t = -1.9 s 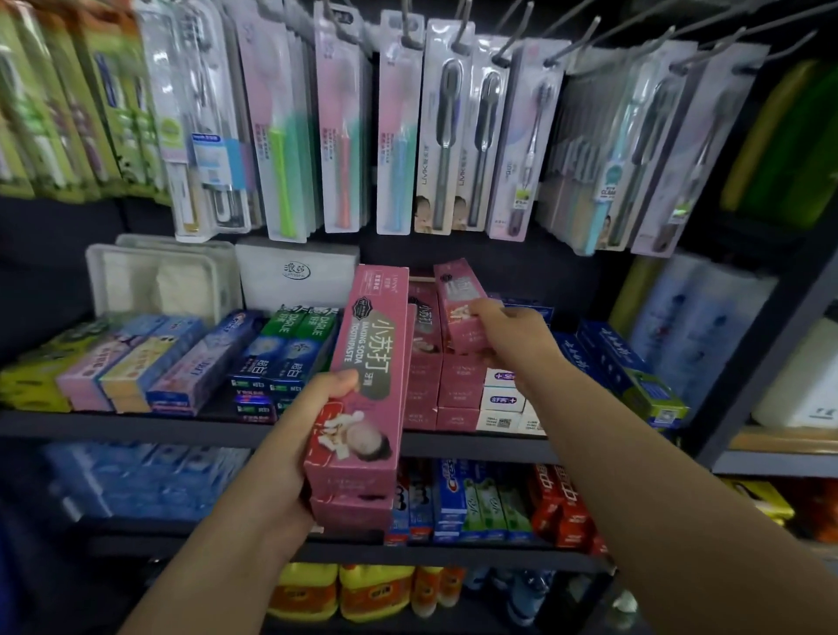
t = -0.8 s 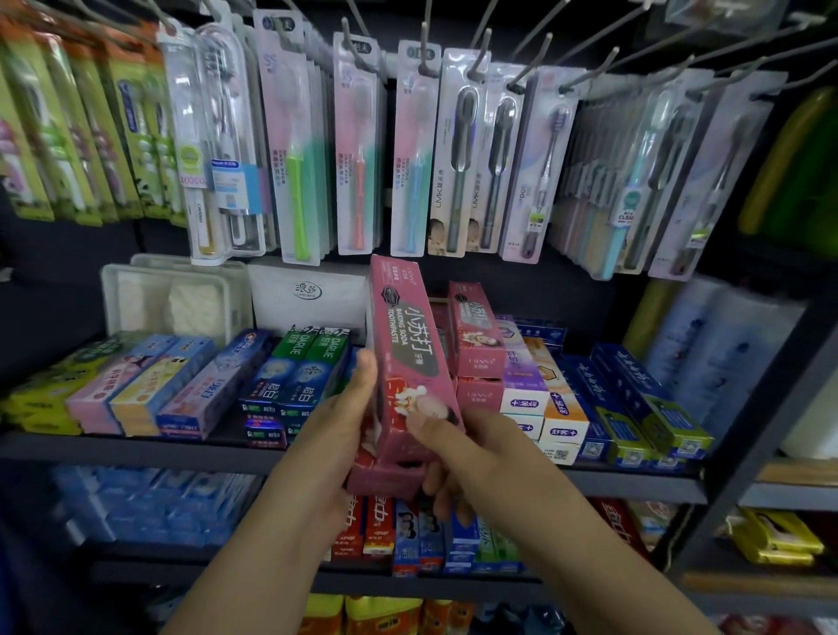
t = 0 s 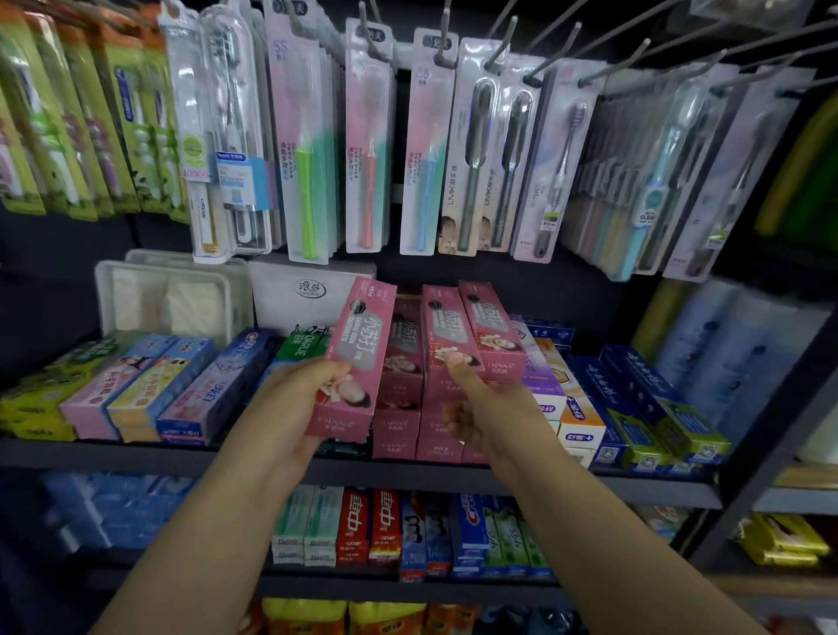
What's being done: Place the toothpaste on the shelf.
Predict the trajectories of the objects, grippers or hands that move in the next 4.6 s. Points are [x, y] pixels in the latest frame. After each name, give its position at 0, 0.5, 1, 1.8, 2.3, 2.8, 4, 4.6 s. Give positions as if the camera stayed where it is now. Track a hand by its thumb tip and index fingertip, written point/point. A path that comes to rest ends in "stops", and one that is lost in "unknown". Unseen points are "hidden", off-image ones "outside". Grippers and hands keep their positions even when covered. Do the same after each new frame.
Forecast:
pink baking soda toothpaste box: [355, 357] [393, 321] [400, 327] [412, 326] hidden hidden hidden hidden
left hand: [353, 367]/[360, 360] [387, 322]/[379, 321] [417, 366]/[395, 311] [404, 376]/[398, 345] outside outside outside outside
right hand: [443, 352]/[444, 380] [460, 367]/[459, 382] [436, 376]/[461, 330] [497, 388]/[512, 347] outside outside outside outside

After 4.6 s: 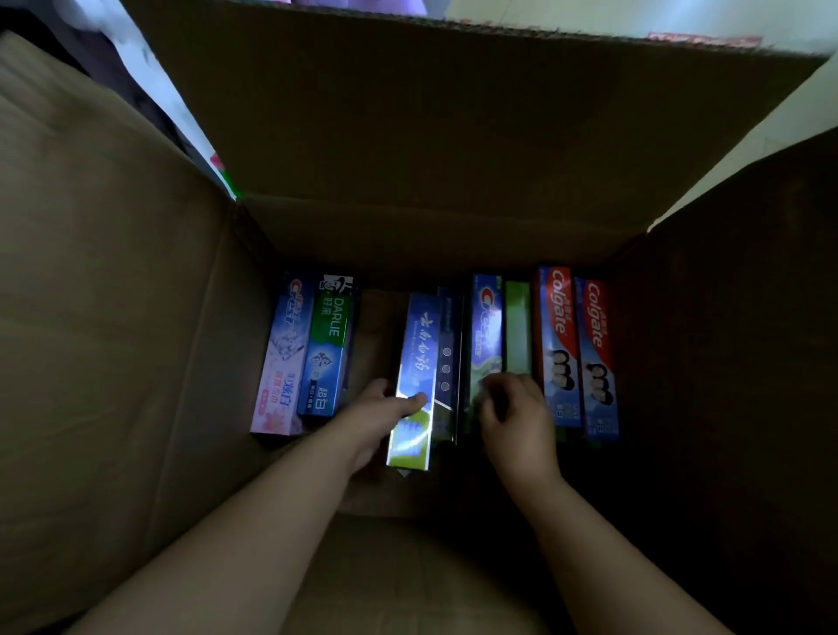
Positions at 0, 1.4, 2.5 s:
blue and green Yunnan Baiyao toothpaste box: [416, 380] [304, 364] [301, 354]
blue and green Yunnan Baiyao toothpaste box: [446, 367] [402, 364] [378, 345]
left hand: [439, 389]/[402, 384] [325, 368]/[315, 362] [340, 381]/[332, 332]
right hand: [486, 394]/[482, 380] [386, 428]/[398, 417] [370, 434]/[401, 384]

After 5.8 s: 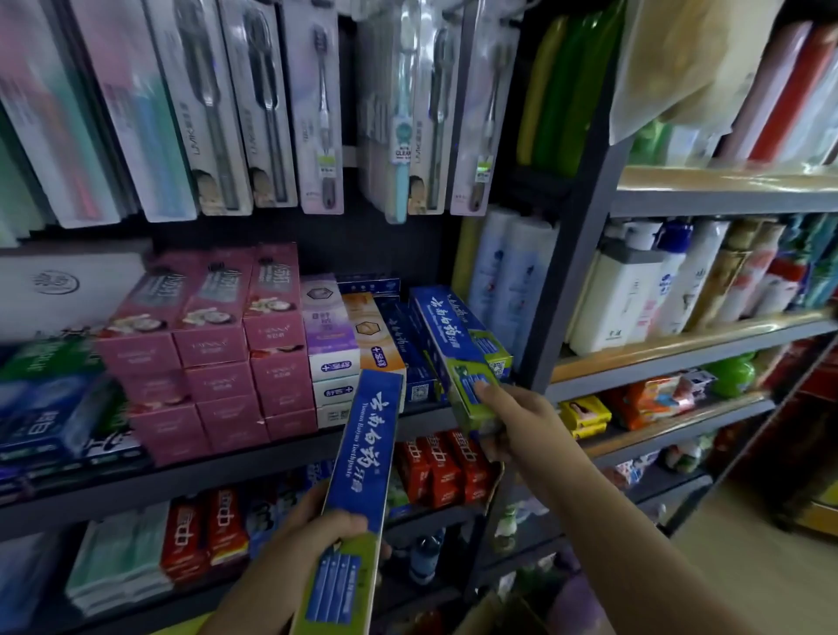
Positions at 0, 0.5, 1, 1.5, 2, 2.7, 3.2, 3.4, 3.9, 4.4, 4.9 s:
blue and green Yunnan Baiyao toothpaste box: hidden hidden [367, 487] [424, 416] [424, 352] [409, 333] [400, 332] hidden hidden hidden hidden
blue and green Yunnan Baiyao toothpaste box: [453, 354] [438, 336] [442, 333] [442, 333] [442, 333] [442, 333] [442, 333] hidden hidden hidden hidden
right hand: [472, 380]/[465, 406] [461, 367]/[466, 385] [443, 415]/[440, 437] [420, 523]/[422, 504] [443, 379]/[440, 406] [424, 364]/[430, 382] [586, 594]/[587, 598] outside outside outside outside

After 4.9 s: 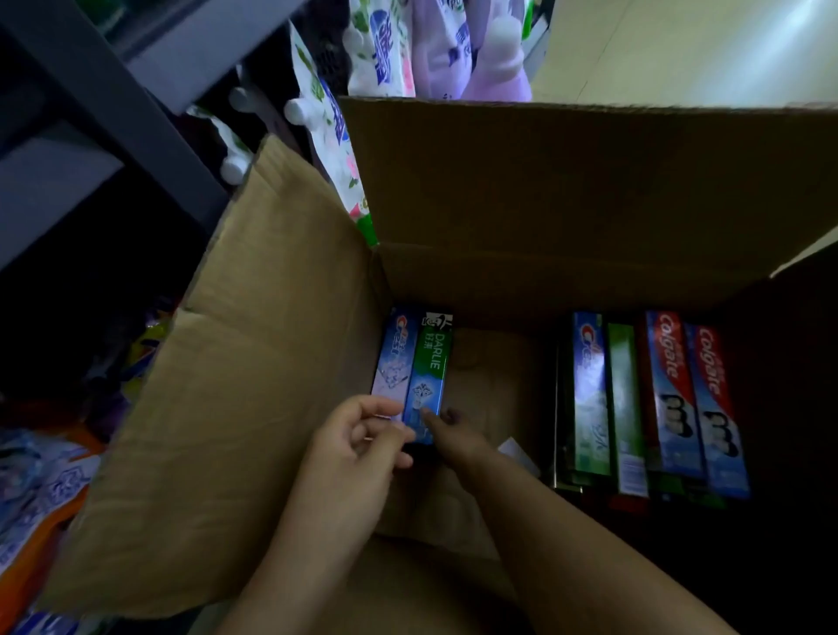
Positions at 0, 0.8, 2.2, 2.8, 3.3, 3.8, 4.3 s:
green and blue Darlie toothpaste box: [428, 376] [432, 382] [373, 417] [391, 404] [398, 392] [307, 435] [307, 437]
green and blue Darlie toothpaste box: hidden hidden [450, 391] [440, 400] [443, 402] [353, 410] [355, 414]
pink and blue Crest toothpaste box: [394, 363] [394, 363] [394, 363] [394, 363] [394, 363] [394, 363] [411, 381]
left hand: [402, 417]/[408, 404] [398, 411]/[387, 398] [378, 401]/[374, 387] [401, 381]/[398, 371] [457, 399]/[428, 364] [361, 435]/[351, 363] [364, 433]/[357, 368]
right hand: [419, 409]/[429, 412] [436, 442]/[422, 432] [433, 443]/[472, 419] [415, 465]/[441, 387] [431, 481]/[452, 383] [402, 406]/[419, 398] [396, 413]/[409, 417]

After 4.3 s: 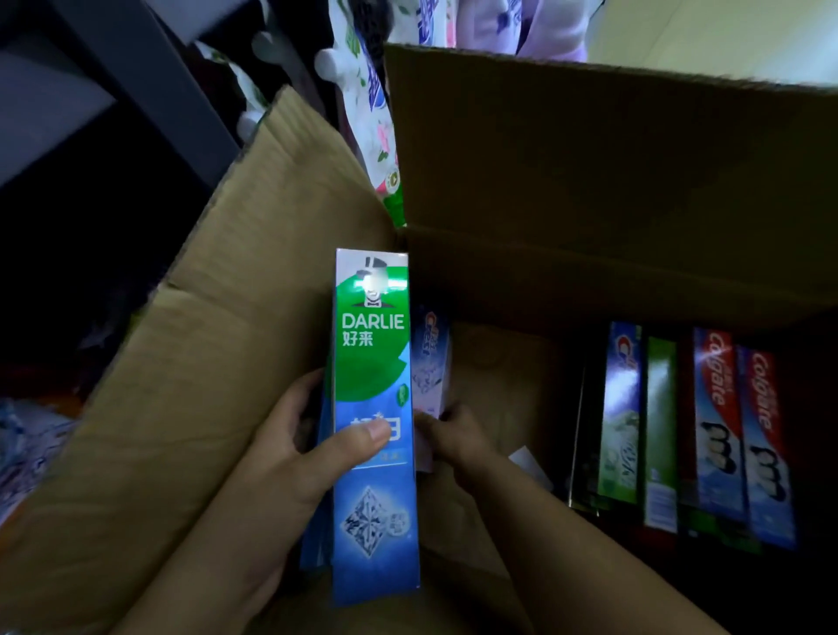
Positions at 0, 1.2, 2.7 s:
green and blue Darlie toothpaste box: [318, 452] [277, 549] [342, 511]
green and blue Darlie toothpaste box: [375, 426] [340, 453] [393, 448]
pink and blue Crest toothpaste box: [429, 382] [511, 423] hidden
pink and blue Crest toothpaste box: hidden [427, 379] [510, 427]
left hand: [386, 455]/[378, 370] [364, 440]/[359, 397] [424, 462]/[406, 410]
right hand: [407, 411]/[419, 415] [404, 452]/[408, 410] [463, 454]/[518, 443]

